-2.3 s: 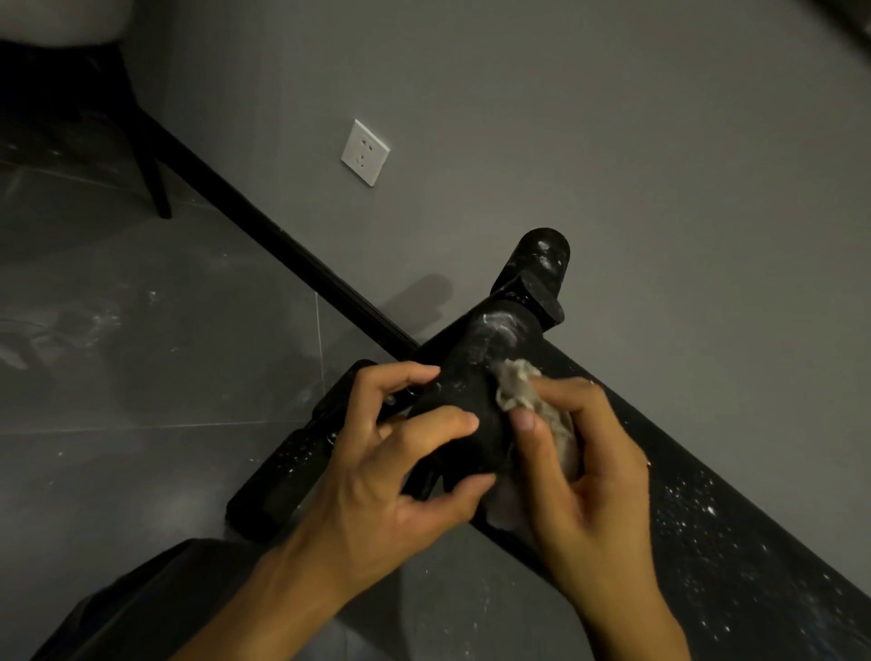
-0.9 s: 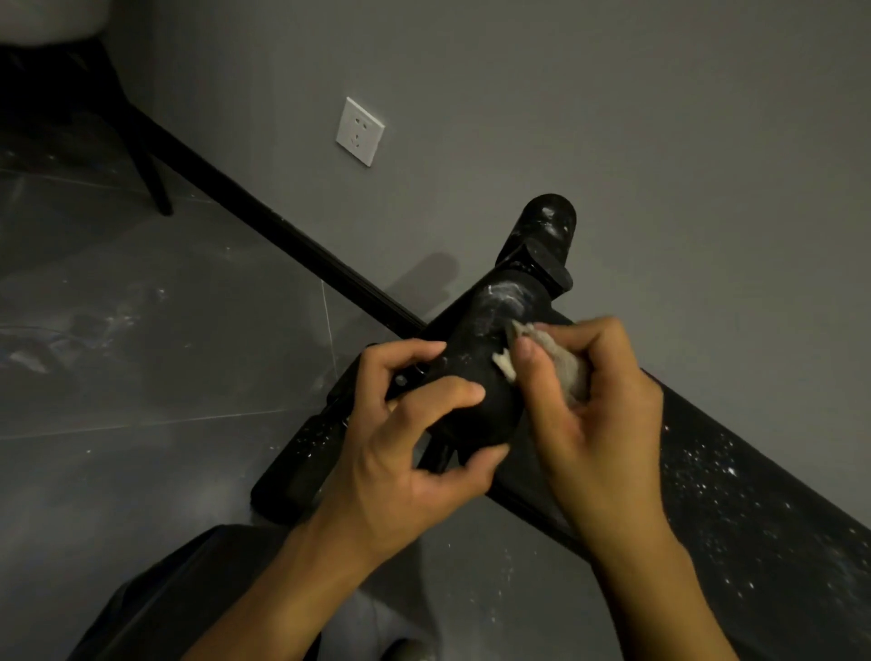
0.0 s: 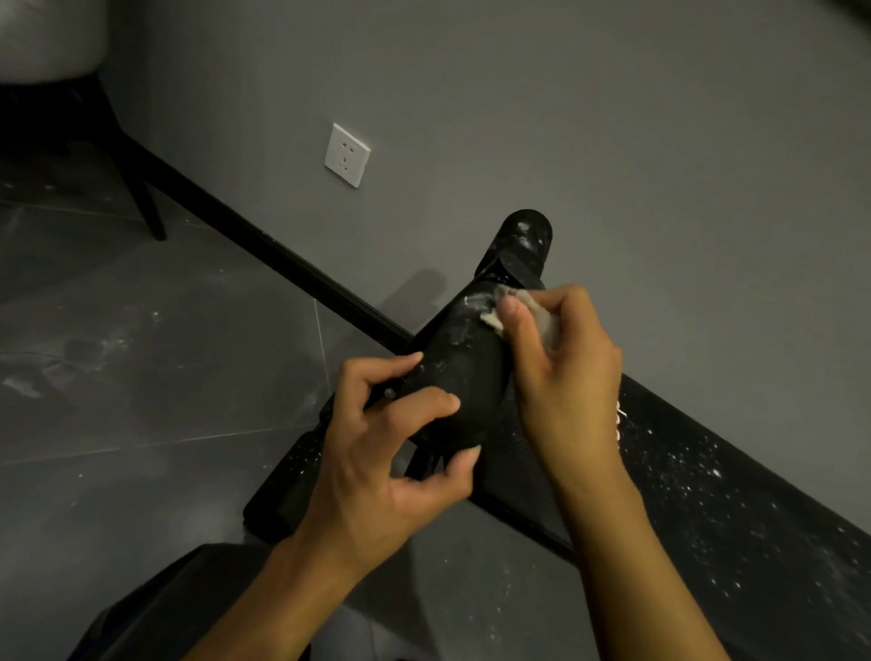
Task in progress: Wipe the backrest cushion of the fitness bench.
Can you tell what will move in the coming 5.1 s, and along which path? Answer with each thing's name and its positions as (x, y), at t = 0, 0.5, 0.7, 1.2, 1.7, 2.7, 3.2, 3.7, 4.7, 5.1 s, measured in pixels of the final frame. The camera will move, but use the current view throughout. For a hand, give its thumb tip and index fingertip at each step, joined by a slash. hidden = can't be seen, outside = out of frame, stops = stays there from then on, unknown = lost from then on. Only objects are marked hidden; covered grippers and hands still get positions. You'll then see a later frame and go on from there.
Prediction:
crumpled grey-white wipe: (527, 315) (536, 298) (527, 354) (526, 347) (515, 325) (527, 323) (514, 329) (511, 373) (504, 385) (510, 382)
left hand: (469, 447)/(448, 394) (462, 445)/(464, 400) (462, 448)/(463, 404) (464, 449)/(463, 404) (460, 447)/(465, 403) (450, 443)/(480, 417) stops
right hand: (507, 298)/(509, 308) (516, 282)/(517, 290) (500, 339)/(500, 342) (495, 333)/(493, 333) (485, 314)/(482, 313) (503, 312)/(502, 308) (490, 323)/(489, 320) (487, 366)/(480, 360) (478, 374)/(469, 374) (487, 376)/(475, 374)

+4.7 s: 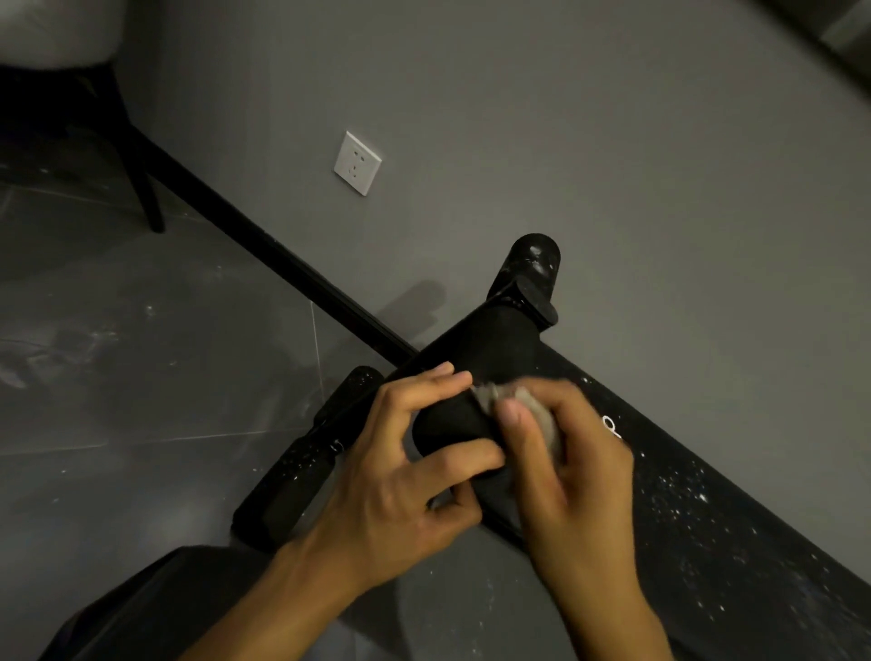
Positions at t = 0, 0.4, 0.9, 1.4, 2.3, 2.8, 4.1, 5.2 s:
crumpled grey-white wipe: (528, 412) (533, 409) (492, 413) (507, 373) (522, 421) (538, 386) (536, 294) (563, 266)
left hand: (470, 465)/(499, 436) (471, 463)/(496, 435) (485, 486)/(501, 449) (472, 483)/(507, 472) (475, 464)/(440, 394) (447, 460)/(461, 380) (524, 375)/(536, 351) (553, 299)/(538, 255)
right hand: (504, 400)/(494, 398) (513, 401)/(500, 398) (462, 406)/(454, 399) (487, 366)/(482, 360) (497, 410)/(497, 396) (512, 373)/(503, 367) (532, 302)/(520, 279) (556, 263)/(551, 251)

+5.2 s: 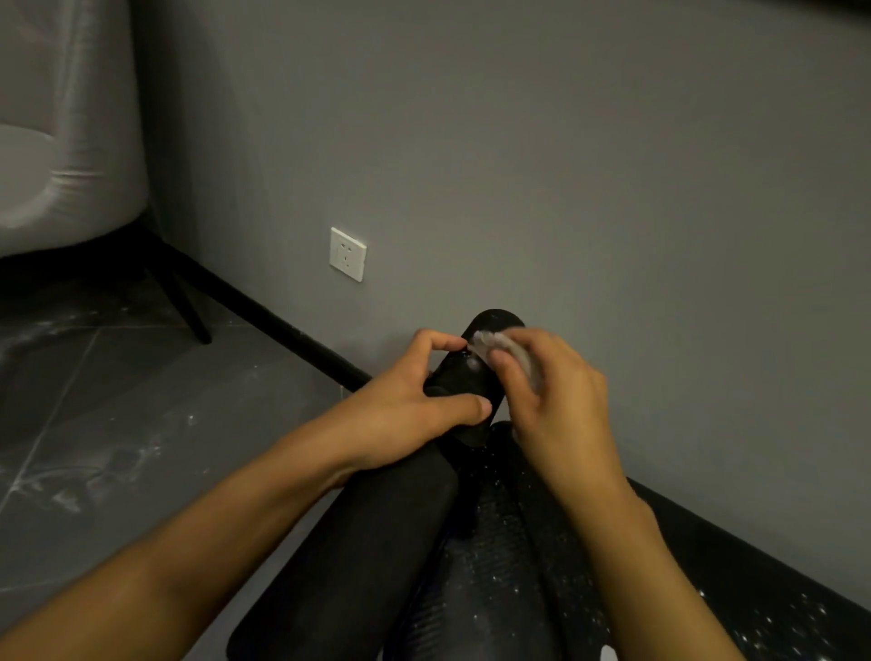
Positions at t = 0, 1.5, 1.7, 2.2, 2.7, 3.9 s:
crumpled grey-white wipe: (505, 353) (522, 350) (511, 359) (513, 383) (510, 386) (506, 356)
right hand: (495, 352)/(486, 337) (505, 341)/(509, 342) (497, 360)/(492, 359) (496, 387)/(488, 381) (493, 390)/(485, 384) (488, 357)/(479, 346)

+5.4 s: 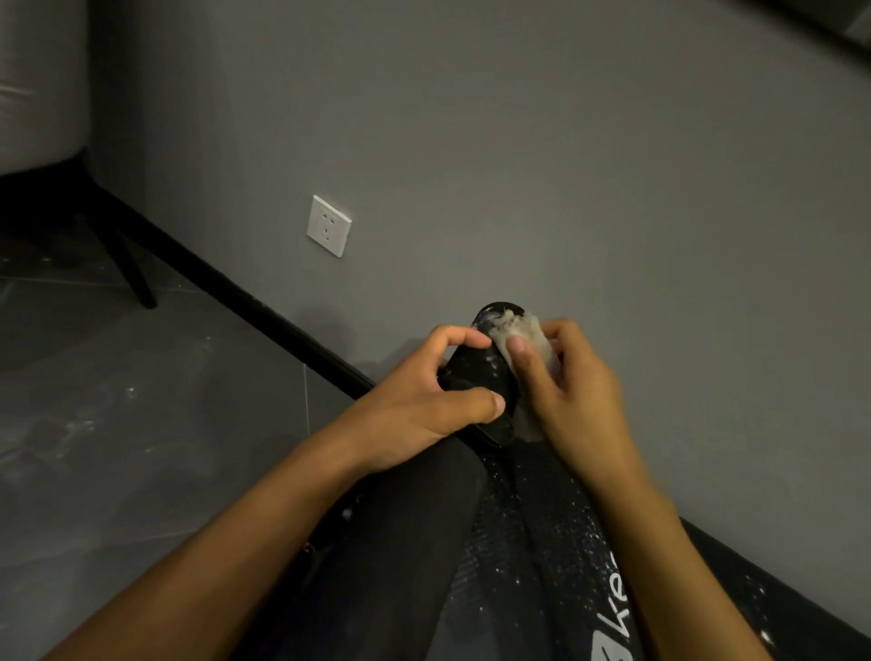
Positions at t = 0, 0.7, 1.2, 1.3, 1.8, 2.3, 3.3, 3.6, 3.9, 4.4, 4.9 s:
crumpled grey-white wipe: (525, 342) (517, 333) (521, 346) (521, 392) (526, 387) (538, 402) (537, 318) (538, 324) (526, 341) (520, 328) (530, 330)
left hand: (500, 397)/(498, 340) (512, 403)/(499, 343) (501, 399)/(500, 346) (499, 398)/(499, 346) (495, 404)/(499, 346) (505, 410)/(500, 344) (508, 398)/(534, 378) (521, 405)/(533, 380) (515, 401)/(533, 373) (510, 400)/(527, 376) (507, 403)/(531, 383)
right hand: (510, 344)/(519, 340) (509, 345)/(507, 341) (509, 363)/(509, 361) (507, 402)/(502, 394) (509, 392)/(504, 384) (523, 406)/(513, 391) (523, 319)/(519, 314) (519, 325)/(522, 320) (515, 350)/(505, 343) (507, 336)/(504, 326) (514, 332)/(510, 327)

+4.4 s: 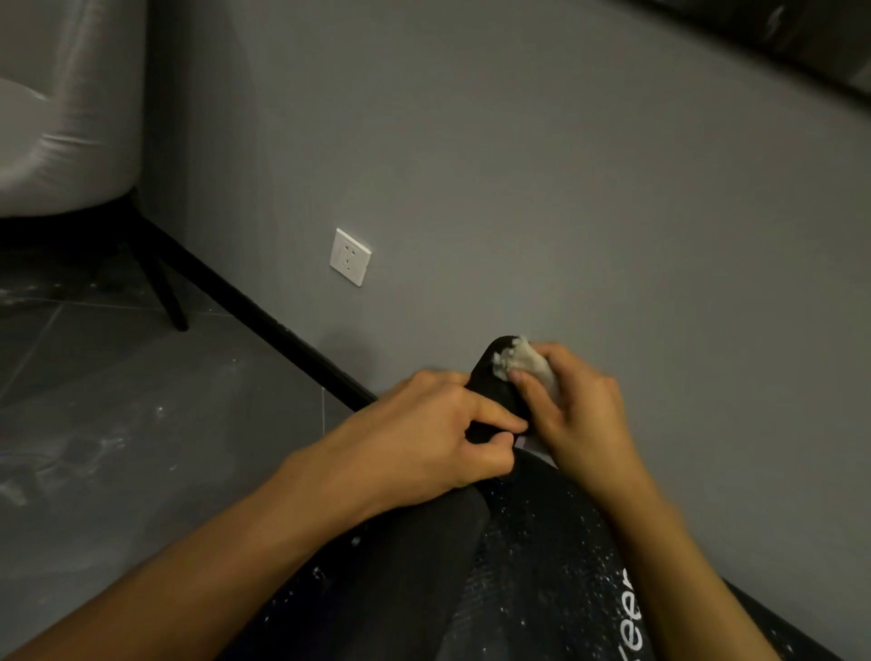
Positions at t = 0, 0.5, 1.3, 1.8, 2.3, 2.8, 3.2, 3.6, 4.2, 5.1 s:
crumpled grey-white wipe: (527, 364) (536, 366) (525, 354) (533, 386) (536, 388) (525, 420) (520, 415) (523, 429) (557, 376) (523, 353)
left hand: (513, 437)/(532, 413) (511, 440)/(535, 420) (512, 438)/(537, 423) (509, 437)/(534, 428) (520, 453)/(481, 366) (519, 459)/(495, 369) (516, 457)/(504, 375) (519, 459)/(505, 369) (528, 482)/(539, 408) (513, 494)/(537, 432)
right hand: (514, 372)/(512, 362) (520, 368)/(517, 363) (515, 358)/(503, 359) (520, 392)/(509, 384) (525, 392)/(511, 386) (512, 433)/(495, 407) (504, 427)/(486, 406) (508, 434)/(488, 425) (542, 376)/(532, 367) (508, 356)/(509, 367)

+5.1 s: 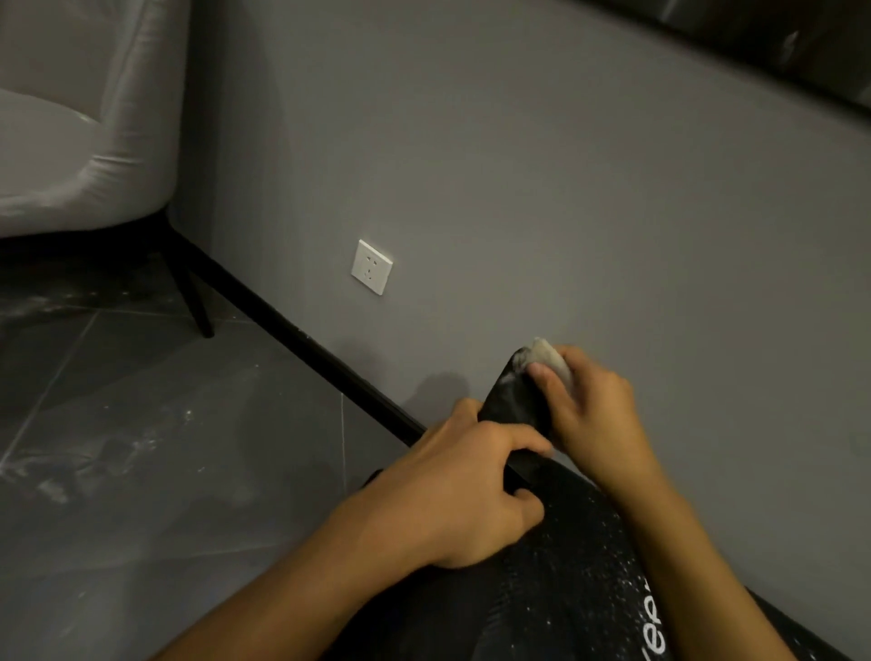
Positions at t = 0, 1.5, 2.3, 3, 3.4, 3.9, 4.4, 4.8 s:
crumpled grey-white wipe: (547, 361) (561, 351) (556, 342) (551, 389) (550, 355) (554, 370) (564, 381) (557, 351)
left hand: (541, 495)/(562, 437) (533, 487)/(557, 448) (535, 489)/(558, 451) (538, 487)/(558, 421) (533, 490)/(555, 430) (538, 488)/(561, 418) stops
right hand: (532, 364)/(533, 374) (547, 358)/(544, 364) (545, 345)/(542, 351) (536, 398)/(526, 399) (539, 361)/(533, 362) (543, 379)/(534, 376) (550, 389)/(540, 390) (547, 360)/(545, 358)

